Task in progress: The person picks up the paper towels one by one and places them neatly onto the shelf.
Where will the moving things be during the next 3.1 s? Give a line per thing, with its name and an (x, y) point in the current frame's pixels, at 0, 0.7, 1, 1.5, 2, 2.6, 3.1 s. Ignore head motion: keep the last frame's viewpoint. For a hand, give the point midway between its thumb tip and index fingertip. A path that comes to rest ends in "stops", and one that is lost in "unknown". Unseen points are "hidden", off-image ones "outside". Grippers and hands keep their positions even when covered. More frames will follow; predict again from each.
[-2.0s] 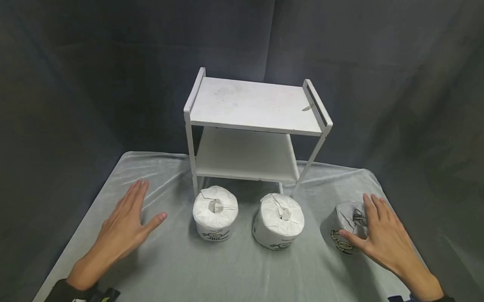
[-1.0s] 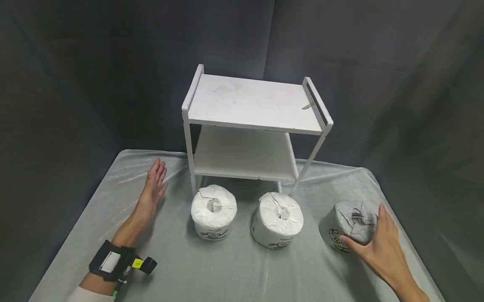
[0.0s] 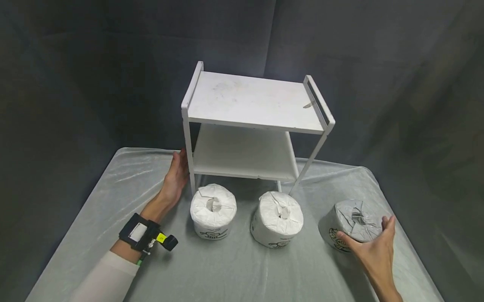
gray-wrapped paper roll: (353, 225) (353, 225) (353, 223) (352, 222) (355, 221) (352, 213) (331, 205)
right hand: (361, 220) (357, 222) (355, 222) (350, 220) (356, 218) (354, 211) (335, 205)

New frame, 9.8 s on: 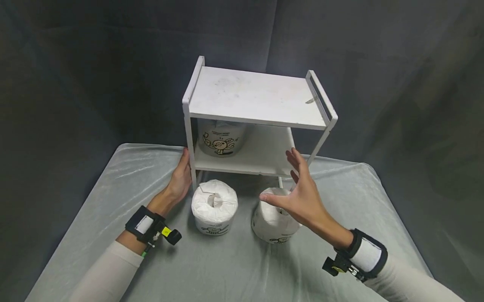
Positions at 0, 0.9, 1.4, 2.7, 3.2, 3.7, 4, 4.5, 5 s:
right hand: (275, 170) (303, 194) (302, 205) (287, 207) stops

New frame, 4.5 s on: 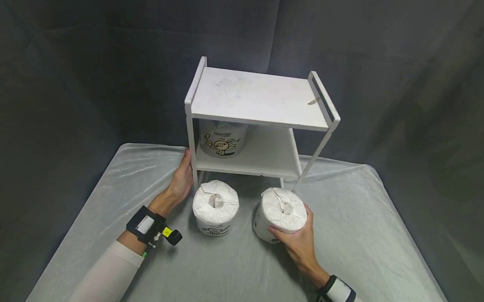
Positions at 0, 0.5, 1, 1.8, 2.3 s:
white-wrapped paper roll: (281, 216) (283, 215) (286, 214) (295, 204) (299, 183)
right hand: (283, 211) (286, 210) (289, 210) (300, 201) (305, 183)

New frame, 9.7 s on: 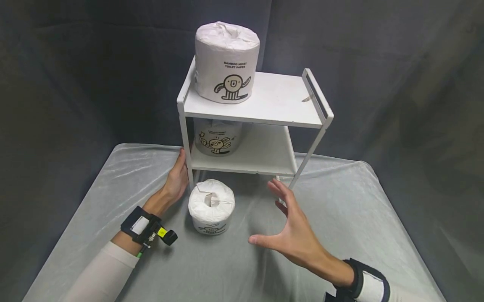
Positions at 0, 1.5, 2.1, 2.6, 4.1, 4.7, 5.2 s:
white-wrapped paper roll: (211, 206) (211, 206) (211, 206) (211, 207) (225, 201) (240, 196) (253, 186)
right hand: (262, 203) (234, 203) (227, 203) (219, 206) (231, 198) (244, 193) (256, 186)

